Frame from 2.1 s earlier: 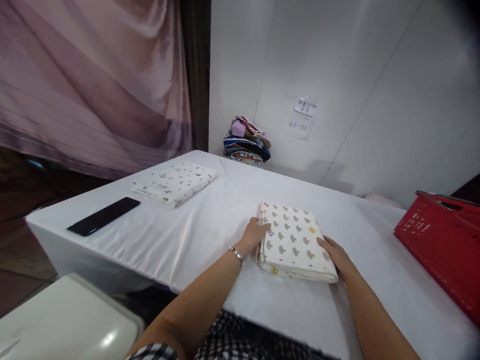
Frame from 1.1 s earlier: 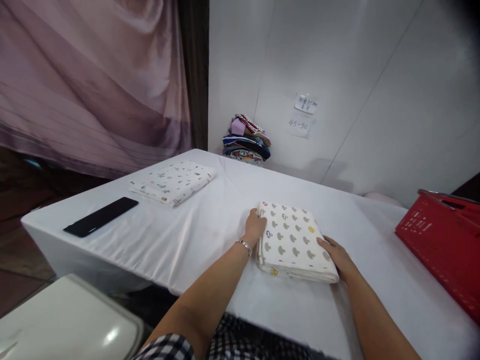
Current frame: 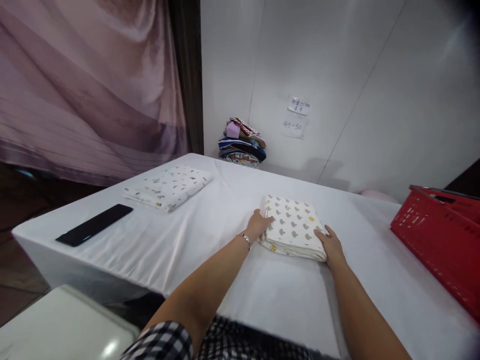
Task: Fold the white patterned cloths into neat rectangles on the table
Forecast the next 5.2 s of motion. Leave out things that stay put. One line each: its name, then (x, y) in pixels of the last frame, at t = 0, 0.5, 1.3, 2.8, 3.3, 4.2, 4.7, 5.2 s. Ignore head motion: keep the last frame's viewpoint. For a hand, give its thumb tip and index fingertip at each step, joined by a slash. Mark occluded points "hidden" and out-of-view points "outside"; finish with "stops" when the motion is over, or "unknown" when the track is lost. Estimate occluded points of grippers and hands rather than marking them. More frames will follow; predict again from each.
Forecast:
folded white cloth with grey motifs and yellow spots: (293, 227) (293, 223) (293, 224) (292, 223) (293, 223) (291, 222) (294, 220) (292, 217)
left hand: (274, 220)/(260, 209) (265, 227)/(262, 220) (266, 232)/(267, 221) (271, 231)/(264, 220) (269, 231)/(264, 220) (270, 225)/(264, 220) (270, 228)/(264, 220) (268, 221)/(265, 220)
right hand: (314, 229)/(325, 226) (283, 238)/(283, 226) (273, 245)/(273, 226) (276, 234)/(273, 236) (283, 234)/(279, 228) (276, 232)/(273, 230) (272, 221)/(274, 227) (269, 224)/(270, 227)

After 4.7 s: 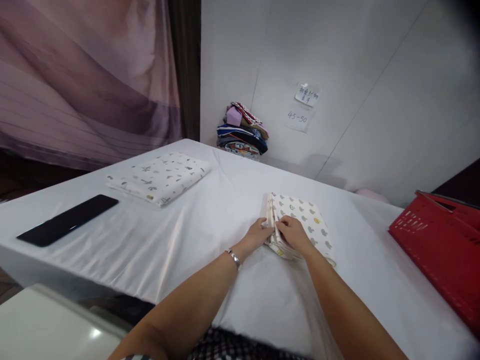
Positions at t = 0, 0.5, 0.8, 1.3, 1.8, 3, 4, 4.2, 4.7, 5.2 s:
folded white cloth with grey motifs and yellow spots: (301, 222) (299, 219) (294, 229) (292, 230) (299, 222) (277, 227) (283, 223) (285, 223) (288, 219) (287, 225)
left hand: (275, 229)/(266, 220) (273, 222)/(268, 219) (276, 230)/(268, 219) (275, 231)/(270, 219) (274, 231)/(270, 219) (250, 212)/(241, 203) (259, 217)/(251, 206) (260, 217)/(252, 207) stops
right hand: (278, 222)/(279, 229) (275, 226)/(275, 228) (276, 205)/(276, 209) (273, 204)/(273, 208) (272, 204)/(269, 205) (311, 220)/(312, 213) (296, 218)/(294, 213) (290, 227)/(287, 221) (281, 246)/(276, 234) (308, 233)/(319, 226)

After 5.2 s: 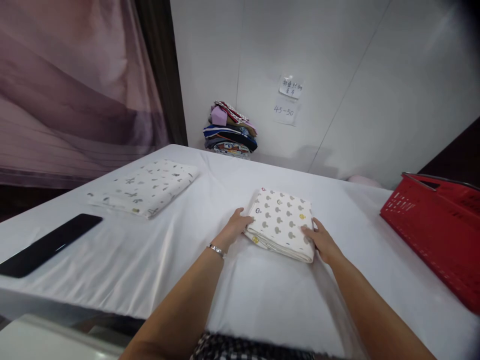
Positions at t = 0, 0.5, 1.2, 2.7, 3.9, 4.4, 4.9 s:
folded white cloth with grey motifs and yellow spots: (281, 222) (292, 225) (295, 221) (302, 238) (303, 235) (296, 237) (293, 229)
left hand: (255, 219)/(243, 208) (280, 236)/(270, 229) (276, 238)/(280, 235) (257, 218)/(263, 213) (284, 253)/(292, 247) (269, 222)/(257, 211) (267, 201)/(263, 190)
right hand: (302, 227)/(313, 218) (315, 221)/(318, 208) (284, 247)/(287, 227) (308, 279)/(300, 266) (318, 277)/(308, 259) (320, 231)/(322, 224) unknown

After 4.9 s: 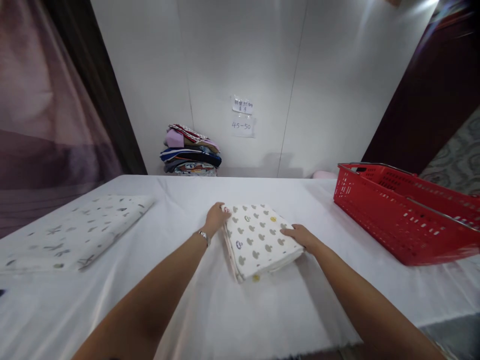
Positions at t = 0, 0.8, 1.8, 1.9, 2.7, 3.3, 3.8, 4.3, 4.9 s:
left hand: (229, 216)/(225, 206) (252, 247)/(249, 234) (227, 240)/(225, 247) (227, 240)/(225, 248) (232, 243)/(226, 249) (232, 243)/(226, 239) (221, 241)/(219, 235) (245, 243)/(239, 229) (247, 225)/(240, 214)

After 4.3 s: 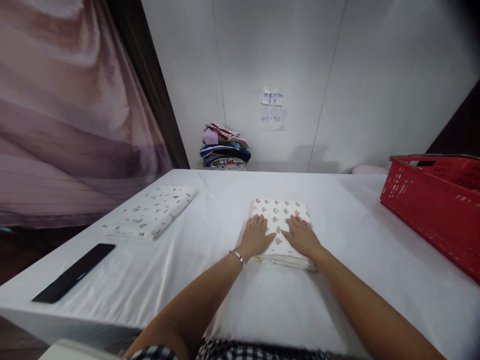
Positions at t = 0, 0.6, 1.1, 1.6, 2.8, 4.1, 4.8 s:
left hand: (274, 234)/(268, 221) (275, 217)/(269, 207) (275, 217)/(270, 207) (287, 229)/(286, 223) (311, 255)/(314, 249) (292, 249)/(296, 247) (270, 249)/(279, 246)
right hand: (283, 231)/(286, 220) (286, 212)/(291, 204) (281, 235)/(283, 225) (327, 245)/(323, 239) (320, 259)/(317, 257) (319, 261)/(319, 261) (317, 259)/(313, 250)

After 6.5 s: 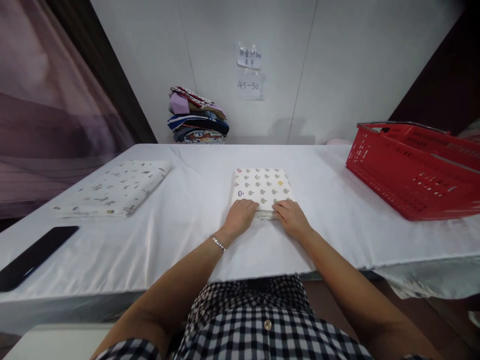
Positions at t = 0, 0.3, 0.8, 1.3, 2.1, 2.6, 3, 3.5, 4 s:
folded white cloth with grey motifs and yellow spots: (262, 191) (261, 191) (261, 192) (261, 193) (276, 193) (275, 196) (274, 199) (277, 198) (282, 190)
left hand: (253, 210)/(258, 208) (253, 211)/(257, 211) (255, 211)/(256, 212) (246, 213)/(249, 216) (250, 220)/(252, 215) (243, 210)/(244, 206) (249, 190)/(246, 197) (257, 184)/(253, 194) (288, 185)/(276, 196)
right hand: (276, 212)/(271, 209) (277, 212)/(272, 210) (279, 211)/(272, 208) (282, 219)/(274, 215) (295, 185)/(300, 175) unknown

